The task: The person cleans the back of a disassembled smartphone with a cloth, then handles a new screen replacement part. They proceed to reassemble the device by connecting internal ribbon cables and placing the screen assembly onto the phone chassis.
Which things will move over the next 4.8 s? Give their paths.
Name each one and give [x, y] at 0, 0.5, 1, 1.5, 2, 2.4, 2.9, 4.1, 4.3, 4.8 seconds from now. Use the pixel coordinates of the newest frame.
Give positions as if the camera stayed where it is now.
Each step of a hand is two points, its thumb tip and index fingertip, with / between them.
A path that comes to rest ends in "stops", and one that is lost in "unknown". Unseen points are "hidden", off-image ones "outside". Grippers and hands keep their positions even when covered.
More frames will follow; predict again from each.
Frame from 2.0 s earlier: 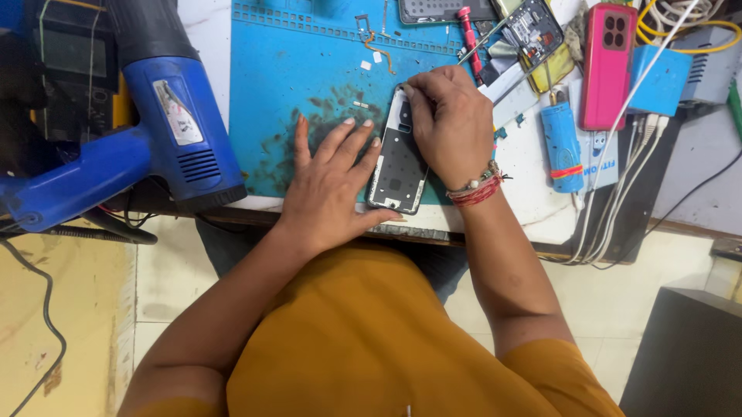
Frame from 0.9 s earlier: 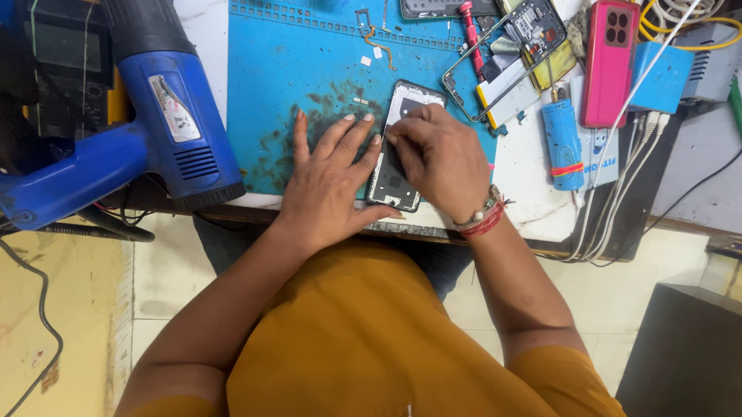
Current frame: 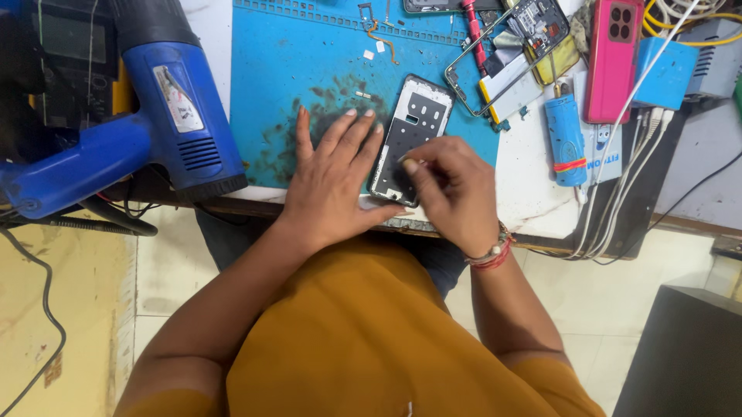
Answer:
black and white phone chassis: [410, 140] [410, 136] [431, 156] [427, 151] stops
pink utility knife: [481, 165] [481, 140] [528, 130] hidden hidden hidden hidden hidden hidden hidden
left hand: [399, 212]/[376, 128] [400, 198]/[366, 121] [383, 189]/[412, 107] [391, 184]/[373, 108] [389, 181]/[371, 121] [387, 179]/[371, 121] stops
right hand: [413, 163]/[413, 158] [467, 132]/[474, 119] [514, 117]/[522, 100] [422, 140]/[421, 130] [397, 121]/[396, 111] [396, 119]/[395, 111] [395, 118]/[394, 110] [392, 132]/[390, 126] [392, 131]/[391, 126] [390, 142]/[386, 134]

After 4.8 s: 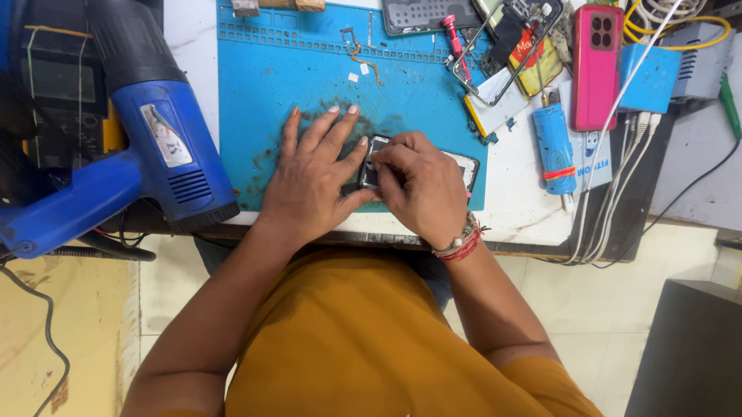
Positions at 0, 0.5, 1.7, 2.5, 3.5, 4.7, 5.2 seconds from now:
black and white phone chassis: [417, 171] [418, 173] [420, 173] [426, 159] [401, 198] stops
left hand: [375, 199]/[363, 145] [369, 199]/[366, 145] [368, 203]/[367, 146] [383, 209]/[353, 128] [363, 182]/[422, 205] [362, 183]/[423, 199] [365, 186]/[417, 199]
right hand: [381, 167]/[377, 159] [379, 174]/[376, 167] [375, 189]/[370, 181] [415, 195]/[455, 152] [395, 144]/[394, 137] [387, 143]/[386, 137] [389, 139]/[388, 134]

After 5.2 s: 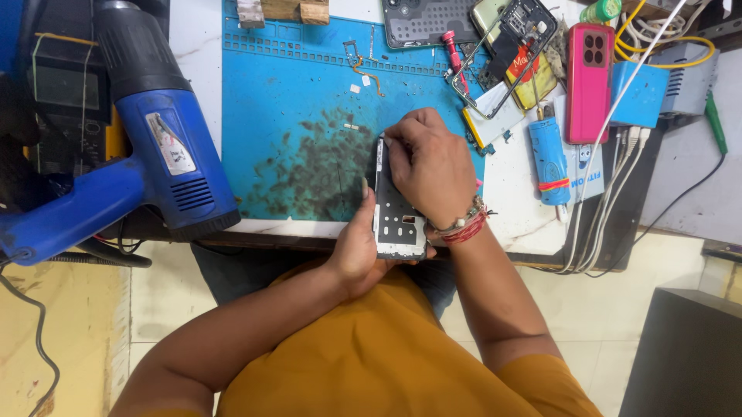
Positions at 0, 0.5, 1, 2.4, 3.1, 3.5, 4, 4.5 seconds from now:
black and white phone chassis: [400, 199] [402, 200] [399, 197] [403, 188] stops
left hand: [364, 187]/[415, 201] [368, 186]/[419, 200] [366, 185]/[414, 195] [369, 183]/[410, 184] [369, 180]/[413, 191] stops
right hand: [389, 140]/[389, 135] [391, 140]/[388, 137] [392, 163]/[386, 155] [392, 209]/[390, 204] [392, 199]/[393, 192] [391, 203]/[391, 197] [390, 207]/[391, 203] [396, 228]/[388, 219]

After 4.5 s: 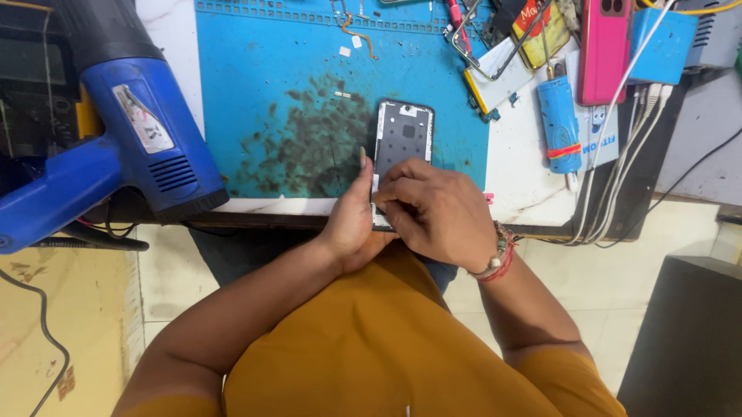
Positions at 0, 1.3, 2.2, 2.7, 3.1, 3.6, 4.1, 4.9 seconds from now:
black and white phone chassis: [402, 162] [331, 103] [305, 77] [298, 73] [295, 80] [310, 91] [345, 132] [378, 120]
pink utility knife: [487, 197] [525, 144] stops
dirty grey cloth: hidden hidden [376, 145] [346, 180] [363, 154] [393, 136] [376, 148] [377, 114]
left hand: [363, 160]/[413, 168] [291, 128]/[372, 98] [259, 98]/[347, 54] [252, 115]/[346, 65] [248, 112]/[344, 61] [267, 114]/[334, 64] [306, 142]/[361, 119] [349, 161]/[354, 124]
right hand: [390, 210]/[381, 200] [580, 13]/[578, 0] [374, 148]/[377, 133] [364, 184]/[359, 185] [371, 163]/[375, 168] [393, 157]/[398, 151] [396, 154]/[383, 142] [376, 139]/[373, 127]

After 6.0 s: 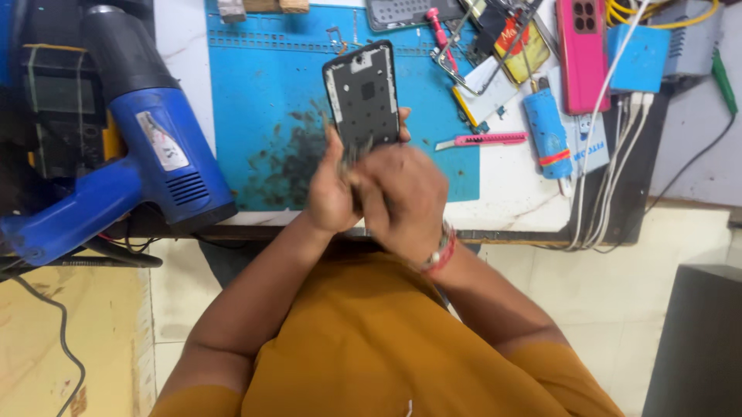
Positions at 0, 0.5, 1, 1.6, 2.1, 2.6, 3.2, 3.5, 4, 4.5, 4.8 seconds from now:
black and white phone chassis: [365, 114] [367, 107] [368, 106] [372, 127] [370, 141] [336, 97] [322, 97] [318, 100] [291, 100] [304, 121] [306, 133]
dirty grey cloth: [354, 162] [359, 143] [353, 131] [345, 87] [384, 81] [346, 161] [365, 167] [368, 165] [445, 117] [428, 115] [428, 115]
left hand: [327, 135]/[390, 122] [335, 128]/[392, 110] [336, 126]/[388, 107] [341, 149]/[378, 119] [346, 152]/[368, 122] [295, 117]/[371, 90] [283, 119]/[358, 78] [280, 121]/[352, 75] [256, 119]/[331, 84] [283, 143]/[331, 98] [305, 157]/[302, 98]
right hand: [361, 172]/[358, 168] [363, 152]/[361, 150] [363, 141]/[360, 133] [348, 94]/[357, 90] [384, 87]/[391, 90] [349, 173]/[351, 169] [362, 179]/[363, 174] [364, 164]/[368, 160] [457, 113]/[459, 106] [347, 212]/[362, 162] [385, 180]/[394, 164]

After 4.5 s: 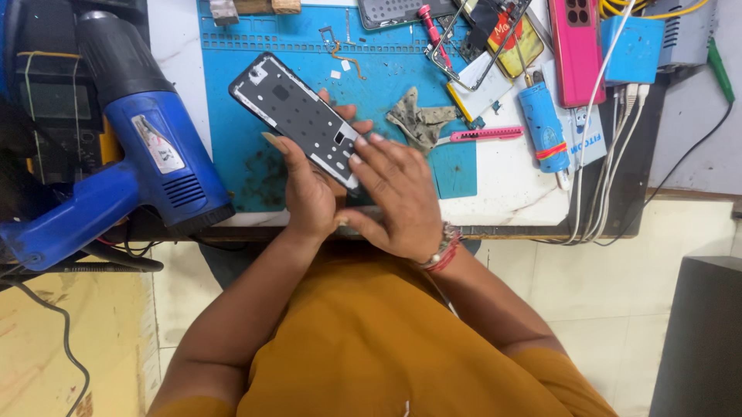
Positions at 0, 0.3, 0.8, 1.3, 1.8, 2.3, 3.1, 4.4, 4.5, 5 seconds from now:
black and white phone chassis: [298, 120] [298, 131] [371, 146] [362, 143] stops
white Fitcom screen packet: [586, 131] [586, 131] [586, 131] [582, 127] [605, 109] [477, 104] [449, 46] [343, 14] stops
green-backed replacement screen: hidden hidden hidden hidden hidden hidden [450, 150] [428, 130] [416, 142] [420, 118]
left hand: [276, 143]/[324, 96] [297, 156]/[294, 97] [344, 179]/[308, 101] [312, 166]/[302, 142] [321, 167]/[316, 154] [385, 166]/[393, 91] [421, 12]/outside [383, 161]/[389, 149] [382, 174]/[395, 154] [397, 163]/[400, 142]
right hand: [342, 211]/[355, 160] [380, 177]/[388, 161] [385, 197]/[401, 124] [609, 125]/[616, 114] [607, 137]/[611, 132] [499, 159]/[506, 119] [475, 134]/[453, 111] [444, 145]/[441, 125] [437, 150]/[434, 131] [417, 145]/[434, 130]

